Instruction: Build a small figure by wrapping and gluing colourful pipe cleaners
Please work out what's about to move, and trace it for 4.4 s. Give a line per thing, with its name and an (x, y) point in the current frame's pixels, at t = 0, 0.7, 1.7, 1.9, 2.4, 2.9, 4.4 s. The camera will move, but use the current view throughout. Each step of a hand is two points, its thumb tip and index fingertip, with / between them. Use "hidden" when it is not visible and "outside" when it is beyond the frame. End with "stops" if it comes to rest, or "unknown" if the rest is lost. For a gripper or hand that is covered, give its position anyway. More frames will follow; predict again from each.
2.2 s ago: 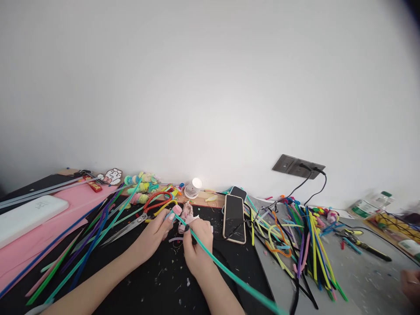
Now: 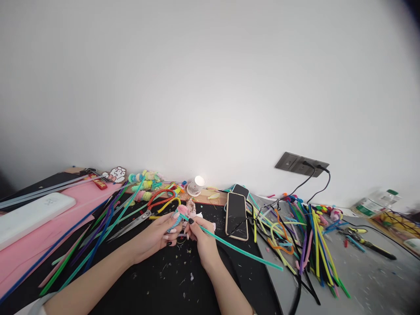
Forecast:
long teal pipe cleaner: (231, 247) (231, 242) (231, 243) (231, 241) (229, 239) (227, 238) (224, 242)
left hand: (180, 212)/(180, 224) (179, 214)/(187, 217) (179, 215)/(184, 223) (179, 216)/(184, 223) (179, 214)/(182, 224) (180, 214)/(184, 223) (177, 213)/(183, 219)
right hand: (191, 219)/(187, 234) (190, 220)/(190, 219) (190, 219)/(187, 221) (190, 219)/(187, 221) (188, 220)/(184, 220) (187, 221)/(183, 220) (187, 221)/(181, 216)

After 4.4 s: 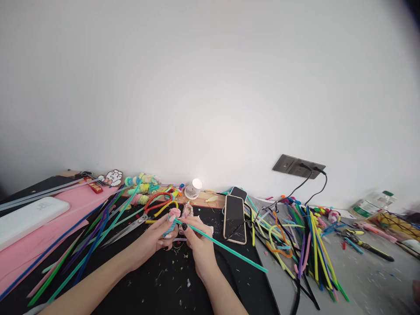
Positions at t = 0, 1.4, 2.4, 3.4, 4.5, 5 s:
pink and blue pipe cleaner figure: (172, 220) (175, 228) (176, 228) (176, 230) (175, 230) (177, 235)
long teal pipe cleaner: (222, 246) (187, 272) (192, 271) (189, 272) (195, 277) (187, 279)
left hand: (174, 217)/(180, 222) (177, 222)/(183, 231) (179, 224)/(186, 225) (178, 225)/(185, 227) (182, 234)/(187, 231) (181, 242)/(184, 241)
right hand: (184, 225)/(178, 220) (187, 230)/(180, 218) (186, 231)/(180, 224) (186, 230)/(180, 224) (183, 231)/(181, 228) (181, 234)/(186, 229)

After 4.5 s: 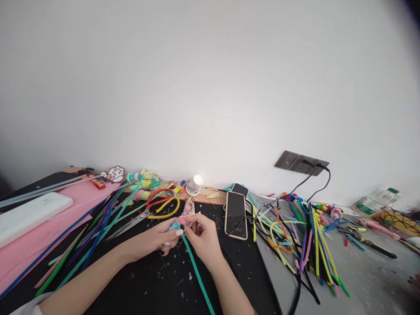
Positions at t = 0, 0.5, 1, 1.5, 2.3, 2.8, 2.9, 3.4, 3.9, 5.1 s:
pink and blue pipe cleaner figure: (177, 225) (178, 230) (177, 231) (177, 230) (177, 230) (176, 230) (176, 230) (171, 213) (175, 218) (179, 217)
long teal pipe cleaner: (196, 270) (189, 273) (189, 275) (190, 275) (190, 275) (189, 274) (190, 274) (199, 262) (220, 260) (230, 262)
left hand: (183, 229)/(188, 226) (182, 237)/(185, 236) (182, 238)/(186, 233) (183, 238)/(187, 233) (182, 236)/(184, 235) (182, 235)/(180, 236) (182, 235)/(181, 236) (177, 213)/(172, 222) (180, 215)/(182, 221) (180, 216)/(181, 216)
right hand: (185, 226)/(183, 223) (182, 229)/(188, 225) (180, 227)/(187, 225) (180, 226)/(187, 225) (180, 226)/(187, 225) (179, 229)/(184, 227) (180, 228)/(184, 226) (179, 230)/(183, 219) (187, 218)/(188, 231) (192, 216)/(190, 229)

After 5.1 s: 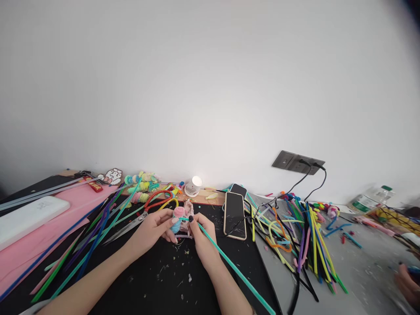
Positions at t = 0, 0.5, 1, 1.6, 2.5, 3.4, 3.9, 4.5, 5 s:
pink and blue pipe cleaner figure: (178, 219) (177, 215) (168, 207) (167, 206) (167, 207) (168, 207) (167, 207) (174, 212) (178, 214)
long teal pipe cleaner: (230, 262) (199, 264) (183, 259) (150, 256) (158, 256) (138, 258) (121, 258) (175, 261) (232, 240)
pink hot glue gun: (189, 210) (189, 210) (189, 210) (191, 220) (189, 217) (192, 215) (194, 212) (188, 207) (188, 207)
left hand: (179, 218)/(180, 218) (179, 218)/(177, 218) (170, 206)/(170, 205) (167, 204)/(169, 206) (169, 206)/(172, 205) (169, 204)/(170, 206) (166, 204)/(169, 208) (175, 212)/(176, 212) (181, 223)/(180, 220)
right hand: (191, 217)/(189, 230) (184, 232)/(178, 240) (192, 227)/(187, 220) (198, 228)/(196, 214) (186, 226)/(187, 228) (189, 224)/(191, 228) (194, 220)/(193, 219) (175, 238)/(184, 228) (194, 219)/(192, 232)

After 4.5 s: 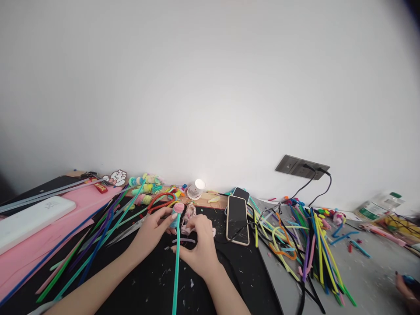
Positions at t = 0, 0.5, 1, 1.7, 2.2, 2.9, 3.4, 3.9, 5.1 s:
pink and blue pipe cleaner figure: (177, 214) (181, 217) (183, 223) (184, 229) (183, 227) (182, 222) (182, 226) (181, 224) (178, 217)
long teal pipe cleaner: (177, 265) (235, 245) (227, 228) (224, 224) (226, 226) (223, 227) (225, 229) (222, 228) (221, 253)
left hand: (178, 215)/(179, 214) (184, 226)/(183, 223) (185, 226)/(189, 220) (182, 228)/(188, 229) (181, 225)/(187, 229) (180, 221)/(186, 229) (183, 222)/(188, 233) (179, 217)/(183, 231) (180, 218)/(177, 226)
right hand: (178, 241)/(187, 232) (197, 223)/(195, 235) (199, 218)/(199, 233) (198, 218)/(199, 232) (197, 218)/(196, 232) (194, 217)/(191, 232) (195, 218)/(192, 232) (192, 219)/(190, 234) (190, 226)/(185, 241)

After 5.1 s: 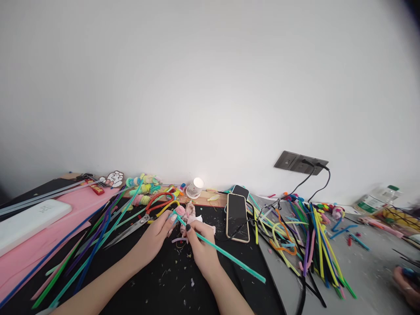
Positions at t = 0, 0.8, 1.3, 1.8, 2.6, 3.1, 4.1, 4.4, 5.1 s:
pink and blue pipe cleaner figure: (177, 216) (167, 207) (165, 211) (165, 212) (165, 212) (164, 212) (175, 213) (175, 217) (178, 227)
long teal pipe cleaner: (220, 251) (204, 242) (122, 206) (133, 184) (129, 185) (121, 192) (204, 263) (218, 256) (220, 238)
pink hot glue gun: (191, 213) (191, 213) (193, 222) (187, 221) (188, 221) (189, 220) (188, 212) stops
left hand: (178, 217)/(176, 226) (171, 209)/(167, 217) (166, 205)/(170, 217) (168, 205)/(166, 224) (167, 206)/(165, 226) (165, 205)/(163, 226) (176, 217)/(170, 225) (176, 213)/(176, 224) (180, 220)/(182, 235)
right hand: (188, 225)/(184, 240) (188, 229)/(184, 237) (198, 230)/(199, 216) (188, 230)/(186, 228) (189, 229)/(188, 231) (189, 228)/(189, 231) (181, 240)/(186, 236) (192, 226)/(193, 240) (191, 219)/(190, 233)

